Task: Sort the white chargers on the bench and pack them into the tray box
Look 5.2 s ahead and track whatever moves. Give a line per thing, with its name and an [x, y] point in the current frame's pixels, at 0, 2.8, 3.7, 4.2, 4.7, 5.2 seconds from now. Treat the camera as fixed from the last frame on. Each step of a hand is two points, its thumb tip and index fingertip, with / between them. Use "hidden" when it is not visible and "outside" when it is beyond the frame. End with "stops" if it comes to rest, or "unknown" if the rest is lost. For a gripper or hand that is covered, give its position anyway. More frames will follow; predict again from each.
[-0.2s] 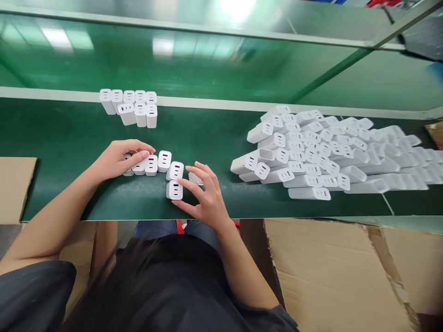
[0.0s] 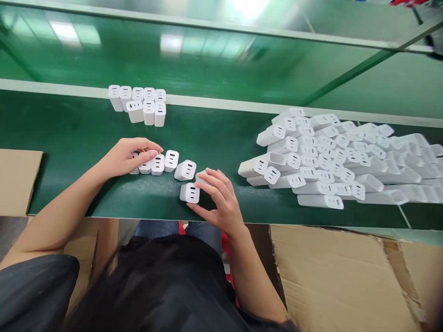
white charger: [135, 161] [133, 159] [129, 158] [127, 158] [130, 163] [130, 165]
pair of white chargers: [194, 189] [211, 169] [209, 169] [203, 172] [203, 173] [200, 174]
left hand: [157, 152]/[161, 152] [153, 159]/[158, 149] [175, 174]/[177, 143] [176, 179]/[181, 158] [146, 180]/[148, 139] [144, 176]/[146, 148]
right hand: [189, 200]/[193, 185] [206, 201]/[233, 170] [191, 188]/[204, 142] [187, 177]/[190, 152] [188, 182]/[189, 155] [186, 179]/[185, 158]

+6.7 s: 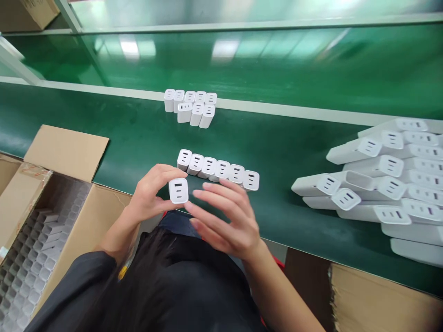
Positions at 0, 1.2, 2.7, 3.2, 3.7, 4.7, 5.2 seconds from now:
bunch of four white chargers: [203, 165] [205, 165] [136, 190] [47, 214] [55, 252] [68, 246] hidden
pair of white chargers: [244, 178] [244, 178] [244, 178] hidden hidden hidden [235, 175]
left hand: [191, 200]/[188, 177] [201, 177]/[208, 145] [131, 170]/[156, 169] [47, 262]/[54, 252] [28, 265]/[37, 258] [70, 261]/[78, 243] unknown
right hand: [198, 214]/[188, 205] [298, 212]/[323, 201] [145, 198]/[126, 175] [79, 207]/[56, 191] [70, 237]/[66, 252] [77, 228]/[68, 238] [208, 184]/[214, 157]

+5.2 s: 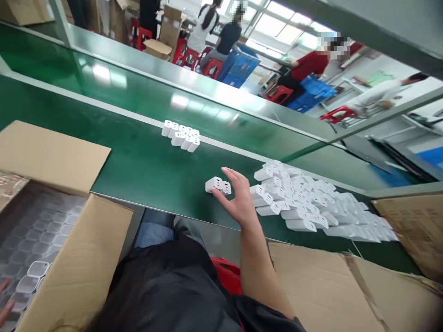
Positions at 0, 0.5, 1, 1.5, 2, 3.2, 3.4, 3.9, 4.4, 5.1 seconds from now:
pair of white chargers: [219, 186] [201, 187] [164, 214] [150, 217] [143, 214] [143, 211] [135, 209] [123, 205] [98, 219] [8, 293]
right hand: [210, 190]/[216, 170] [194, 193]/[200, 182] [155, 224]/[156, 207] [138, 233]/[141, 206] [159, 205]/[142, 196] [138, 224]/[140, 206] [133, 220]/[121, 205] [134, 219]/[107, 220] [99, 218]/[97, 219] outside/[12, 291]

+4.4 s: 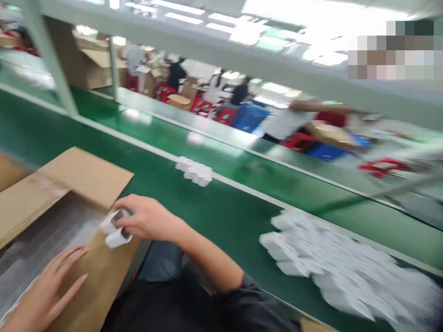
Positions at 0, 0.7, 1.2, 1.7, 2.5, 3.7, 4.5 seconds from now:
pair of white chargers: [116, 229] [7, 291] hidden hidden hidden hidden hidden
bunch of eight white chargers: [195, 172] [195, 172] [195, 172] [195, 167] [201, 197] [205, 208] [205, 207]
left hand: [77, 281]/[87, 255] [89, 314]/[91, 312] unknown
right hand: [121, 225]/[118, 226] [16, 283]/[26, 283] [26, 273]/[13, 293] [191, 173]/[195, 156] [205, 214]/[203, 191] [214, 219]/[208, 205] [213, 219]/[207, 206]

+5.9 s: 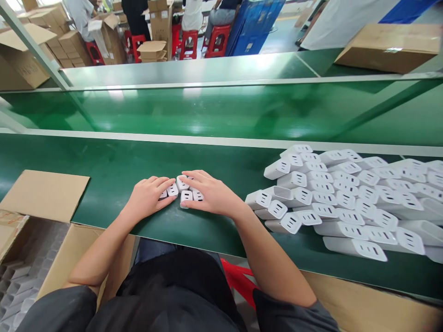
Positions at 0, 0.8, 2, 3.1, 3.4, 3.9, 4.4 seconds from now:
bunch of eight white chargers: [180, 191] [175, 193] [172, 192] [167, 193] stops
left hand: [175, 196]/[175, 181] [177, 190]/[181, 176] [194, 195]/[197, 184] [189, 202]/[187, 180] [175, 203]/[172, 178] [143, 207]/[138, 186] [143, 201]/[143, 183]
right hand: [182, 202]/[176, 180] [197, 189]/[182, 181] [209, 192]/[212, 184] [202, 202]/[197, 190] [200, 204]/[195, 182] [193, 199]/[189, 188] [192, 198]/[187, 188]

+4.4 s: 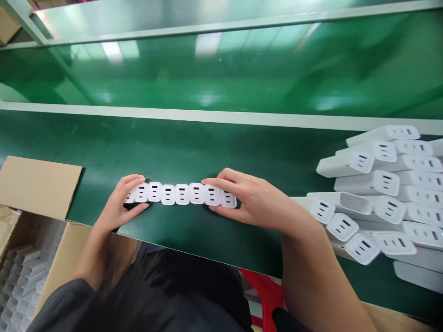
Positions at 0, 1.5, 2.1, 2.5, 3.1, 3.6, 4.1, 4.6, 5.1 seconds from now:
bunch of eight white chargers: [176, 194] [174, 194] [173, 193] [173, 193] [170, 192] stops
left hand: [146, 201]/[145, 180] [136, 207]/[118, 175] [141, 205]/[128, 172] [141, 204]/[127, 171] [140, 205]/[127, 171] [140, 206]/[132, 177] [136, 206]/[129, 178] stops
right hand: [212, 203]/[204, 186] [209, 201]/[199, 186] [212, 188]/[199, 184] [221, 182]/[207, 182] [206, 202]/[196, 178] [208, 210]/[205, 185] [202, 215]/[204, 194] [200, 216]/[207, 188] [212, 221]/[216, 187]

